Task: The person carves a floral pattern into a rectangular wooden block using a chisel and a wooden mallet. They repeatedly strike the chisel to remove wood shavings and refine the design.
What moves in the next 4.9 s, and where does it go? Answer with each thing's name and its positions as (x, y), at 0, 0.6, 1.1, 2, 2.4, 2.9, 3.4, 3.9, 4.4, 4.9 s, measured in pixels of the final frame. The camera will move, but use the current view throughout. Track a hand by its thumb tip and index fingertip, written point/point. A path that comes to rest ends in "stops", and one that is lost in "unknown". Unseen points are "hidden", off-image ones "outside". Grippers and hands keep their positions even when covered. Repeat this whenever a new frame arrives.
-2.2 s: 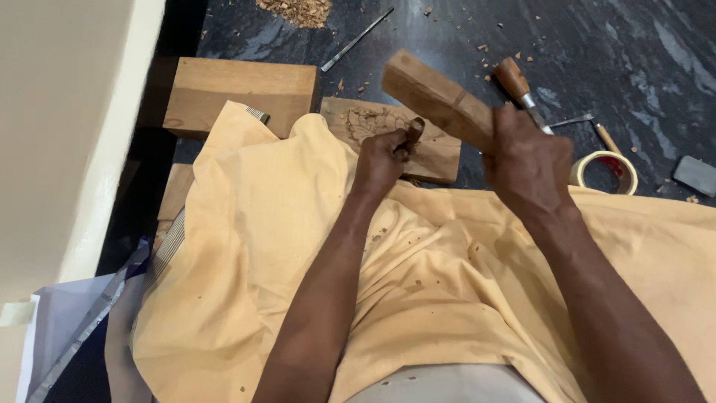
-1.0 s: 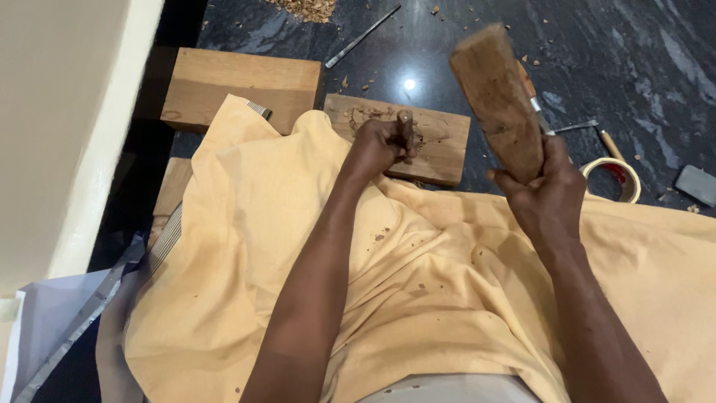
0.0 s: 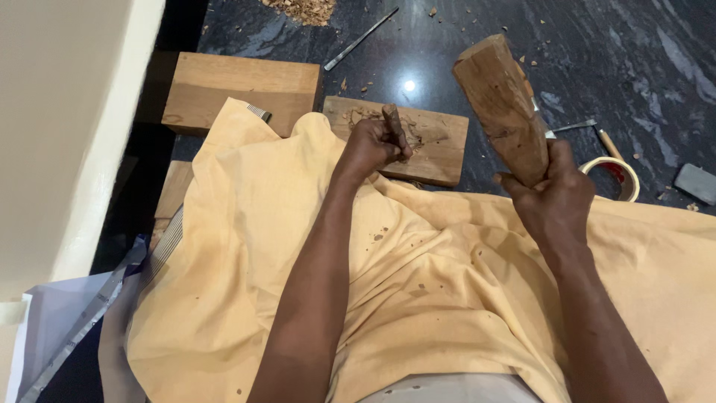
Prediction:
wooden mallet: (503, 109) (513, 108) (504, 116) (438, 105) (492, 96) (508, 103) (442, 98) (524, 52) (433, 77) (523, 49)
small carving chisel: (396, 128) (380, 118) (382, 119) (407, 131) (378, 120) (386, 125) (403, 140) (384, 128) (392, 126) (382, 120)
left hand: (400, 151)/(404, 145) (390, 140)/(394, 134) (393, 139)/(397, 133) (402, 145)/(407, 138) (394, 135)/(397, 133) (395, 143)/(401, 137) (398, 150)/(406, 137) (387, 148)/(396, 141) (394, 146)/(403, 140) (393, 142)/(396, 135)
right hand: (496, 176)/(535, 153) (500, 177)/(539, 150) (496, 183)/(530, 158) (495, 137)/(500, 103) (498, 165)/(528, 130) (502, 171)/(538, 144) (492, 145)/(507, 101) (499, 123)/(551, 99) (456, 142)/(489, 102) (496, 104)/(545, 82)

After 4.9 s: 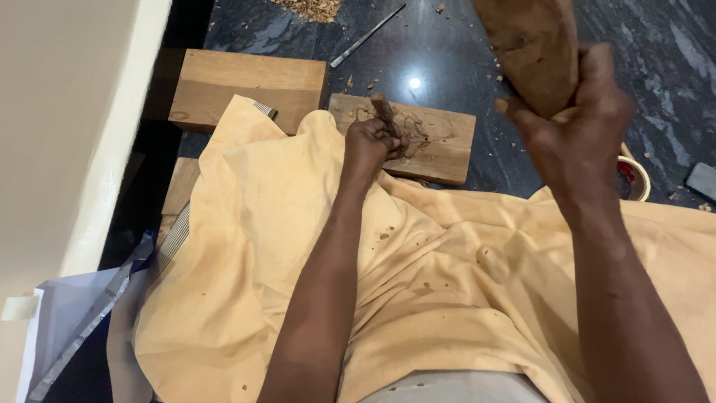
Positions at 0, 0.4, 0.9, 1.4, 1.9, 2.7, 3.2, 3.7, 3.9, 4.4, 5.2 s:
wooden mallet: (531, 43) (565, 32) (548, 56) (549, 70) (452, 92) (515, 122) (508, 127) (504, 127) (506, 126) (506, 125) (462, 82)
small carving chisel: (387, 116) (398, 118) (365, 110) (397, 115) (400, 130) (374, 104) (380, 113) (384, 110) (387, 112) (387, 111) (419, 142)
left hand: (398, 139)/(400, 132) (397, 138)/(404, 134) (380, 124)/(382, 115) (396, 138)/(404, 132) (392, 146)/(403, 139) (388, 125)/(388, 121) (393, 124)/(393, 118) (394, 122)/(397, 126) (396, 124)/(400, 127) (395, 122)/(400, 123) (411, 148)/(415, 145)
right hand: (504, 99)/(553, 76) (516, 82)/(574, 60) (513, 134)/(561, 115) (513, 149)/(556, 134) (487, 146)/(506, 102) (500, 186)/(536, 163) (495, 188)/(527, 163) (495, 189)/(528, 166) (495, 189)/(529, 165) (496, 189)/(529, 167) (493, 141)/(514, 84)

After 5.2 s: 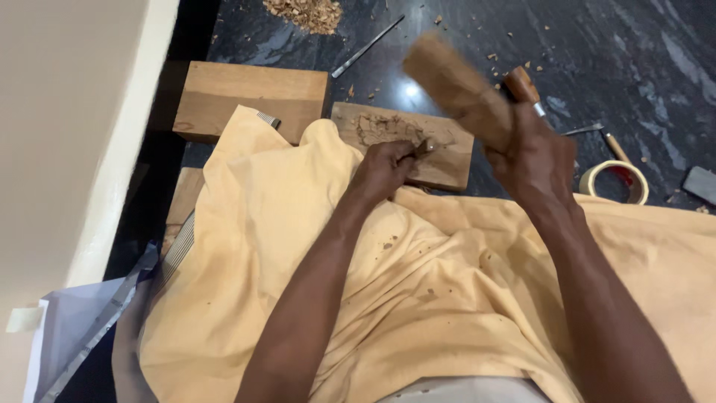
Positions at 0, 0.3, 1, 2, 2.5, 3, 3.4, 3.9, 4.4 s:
wooden mallet: (461, 93) (522, 98) (518, 100) (427, 77) (512, 74) (522, 105) (518, 108) (412, 120) (509, 100)
small carving chisel: (418, 151) (366, 114) (379, 119) (400, 124) (387, 124) (387, 126) (387, 128) (387, 144) (377, 126)
left hand: (411, 157)/(415, 154) (378, 125)/(385, 130) (389, 131)/(395, 137) (400, 138)/(404, 141) (383, 142)/(390, 143) (395, 139)/(398, 142) (394, 141)/(398, 143) (395, 149)/(396, 151) (384, 143)/(390, 134)
right hand: (492, 150)/(512, 94) (506, 167)/(541, 144) (502, 170)/(534, 146) (474, 122)/(487, 91) (494, 151)/(529, 125) (503, 174)/(538, 154) (501, 176)/(535, 155) (476, 151)/(478, 136) (496, 172)/(537, 145)

